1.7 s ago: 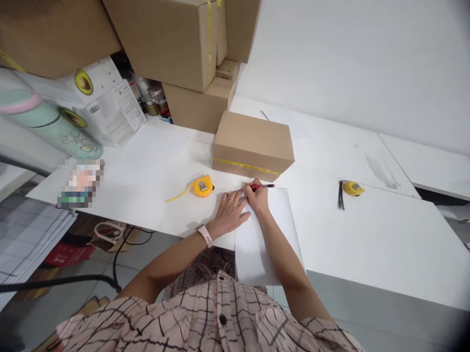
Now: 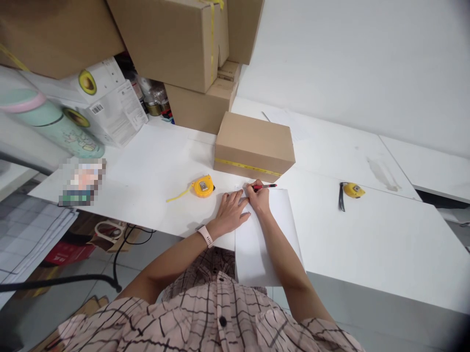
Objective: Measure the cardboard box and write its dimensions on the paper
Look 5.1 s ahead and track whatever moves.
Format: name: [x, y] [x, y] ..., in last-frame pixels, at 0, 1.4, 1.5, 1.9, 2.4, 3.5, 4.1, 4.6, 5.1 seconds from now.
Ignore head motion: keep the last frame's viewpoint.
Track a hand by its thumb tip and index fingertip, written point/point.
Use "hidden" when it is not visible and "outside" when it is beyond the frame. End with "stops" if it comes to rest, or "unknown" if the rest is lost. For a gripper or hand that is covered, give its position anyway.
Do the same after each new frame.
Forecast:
yellow tape measure with yellow strap: [203, 187] [203, 187] [203, 187] [203, 187] [203, 187] [214, 190] [229, 147] [203, 115] [210, 117]
red and black pen: [261, 186] [261, 186] [261, 186] [262, 185] [261, 186] [285, 222] stops
left hand: [249, 212]/[248, 201] [249, 213]/[248, 201] [248, 213]/[248, 201] [248, 213]/[248, 201] [249, 213]/[248, 201] [221, 197]/[212, 177] [231, 141]/[228, 136] [203, 99]/[202, 110] [212, 100]/[207, 107]
right hand: [248, 185]/[251, 189] [250, 185]/[252, 189] [249, 186]/[252, 189] [251, 185]/[253, 189] [251, 185]/[253, 188] [273, 199]/[266, 192] [300, 149]/[299, 148] [296, 138]/[300, 138] [289, 137]/[290, 142]

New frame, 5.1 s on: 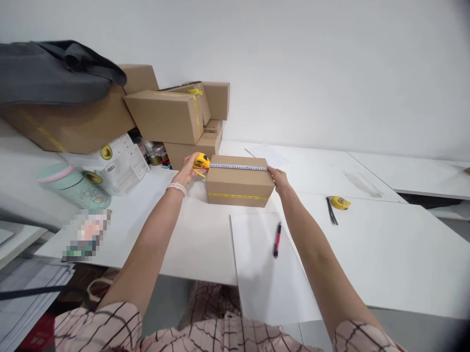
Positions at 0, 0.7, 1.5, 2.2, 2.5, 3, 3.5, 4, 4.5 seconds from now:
small cardboard box with yellow tape: [239, 181] [239, 181] [239, 181] [239, 181] [239, 181] [239, 181] [234, 181] [242, 183] [248, 175]
yellow tape measure with yellow strap: [201, 162] [210, 172] [245, 189] [247, 191] [247, 191] [213, 197] [204, 183] [206, 180] [253, 210]
left hand: [201, 150]/[198, 155] [213, 169]/[213, 168] [246, 179]/[249, 184] [249, 183]/[251, 189] [248, 182]/[251, 187] [220, 195]/[213, 186] [210, 181]/[202, 174] [209, 177]/[206, 172] [256, 213]/[250, 198]
right hand: [267, 167]/[269, 171] [275, 156]/[274, 161] [247, 152]/[247, 155] [248, 154]/[247, 157] [248, 156]/[247, 159] [283, 156]/[275, 159] [261, 183]/[263, 174] [267, 178]/[270, 172] [271, 153]/[267, 160]

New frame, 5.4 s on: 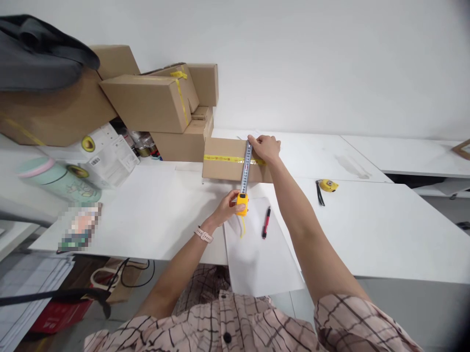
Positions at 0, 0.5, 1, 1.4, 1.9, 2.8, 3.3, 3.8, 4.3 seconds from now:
small cardboard box with yellow tape: [236, 161] [236, 161] [236, 173] [240, 168] stops
yellow tape measure with yellow strap: [242, 204] [243, 204] [234, 245] [231, 255] [227, 243] [193, 210] stops
red and black pen: [266, 222] [266, 222] [266, 222] [266, 222] [266, 222] [265, 199] [250, 198] [248, 196] [246, 197]
left hand: [246, 205]/[244, 196] [248, 208]/[245, 196] [241, 258]/[237, 231] [237, 275]/[236, 243] [230, 257]/[223, 217] [252, 236]/[249, 214] [248, 227]/[242, 209] [247, 226]/[239, 208] [245, 222]/[237, 206]
right hand: [250, 134]/[254, 147] [249, 134]/[254, 147] [249, 156]/[254, 157] [278, 173]/[262, 175] [239, 218]/[236, 220] [252, 192]/[251, 195] [237, 195]/[240, 198] [237, 196]/[242, 200] [236, 197]/[241, 202]

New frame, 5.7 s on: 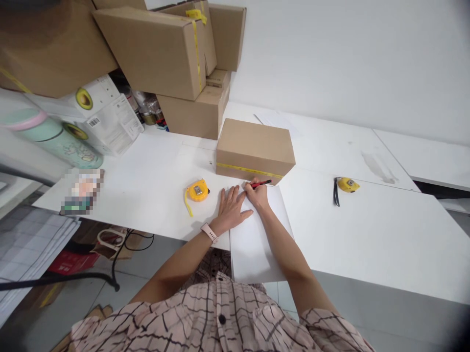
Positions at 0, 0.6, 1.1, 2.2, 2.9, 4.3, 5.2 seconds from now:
yellow tape measure with yellow strap: [198, 191] [198, 191] [198, 191] [198, 191] [198, 191] [199, 190] [226, 143]
red and black pen: [257, 184] [257, 184] [263, 185] [258, 185] [259, 184] [267, 212] [265, 211]
left hand: [251, 211]/[245, 192] [251, 209]/[246, 192] [251, 209]/[246, 192] [251, 208]/[245, 191] [251, 208]/[245, 191] [220, 198]/[217, 183] [228, 138]/[226, 133]
right hand: [247, 184]/[252, 188] [248, 184]/[252, 188] [250, 183]/[253, 187] [249, 184]/[253, 188] [249, 183]/[253, 188] [276, 208]/[266, 200] [297, 140]/[298, 143]

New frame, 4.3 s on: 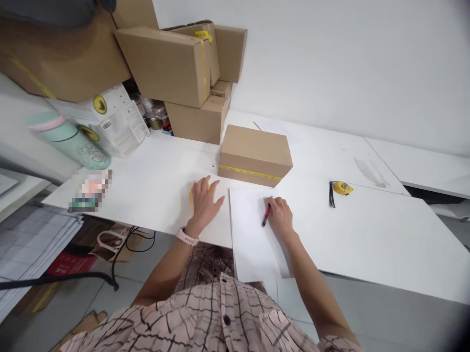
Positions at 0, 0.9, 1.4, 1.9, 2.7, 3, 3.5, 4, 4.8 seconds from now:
yellow tape measure with yellow strap: [203, 191] [230, 146] [213, 131] [212, 131] [218, 141] [235, 167] [247, 183] [250, 218] [252, 207]
left hand: [223, 198]/[221, 183] [233, 141]/[231, 137] [221, 120]/[215, 123] [218, 120]/[216, 122] [226, 139]/[227, 141] [239, 162]/[243, 165] [253, 193]/[243, 168] [255, 215]/[262, 205] [259, 199]/[259, 197]
right hand: [276, 208]/[266, 201] [295, 144]/[296, 147] [292, 145]/[296, 144] [286, 146]/[286, 151] unknown

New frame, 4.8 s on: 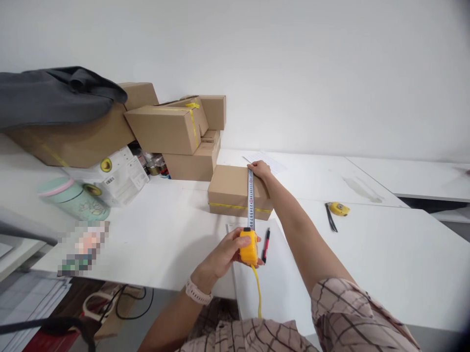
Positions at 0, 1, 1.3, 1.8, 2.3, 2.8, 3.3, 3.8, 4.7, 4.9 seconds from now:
yellow tape measure with yellow strap: [248, 246] [209, 191] [246, 245] [245, 269] [254, 275] [253, 276] [233, 294] [230, 311] [200, 229] [203, 229]
left hand: [250, 239]/[252, 236] [215, 190]/[212, 183] [249, 245]/[246, 230] [250, 272]/[250, 254] [260, 281]/[255, 260] [258, 282]/[254, 259] [241, 312]/[236, 272] [233, 329]/[236, 284] [202, 235]/[199, 216] [212, 238]/[209, 220]
right hand: [248, 164]/[250, 168] [265, 165]/[265, 167] [264, 161]/[261, 166] [260, 157]/[262, 168] [252, 160]/[260, 167] [252, 159]/[260, 167] [255, 181]/[261, 181] [303, 192]/[280, 193] [267, 245]/[265, 241] [270, 247]/[263, 243]

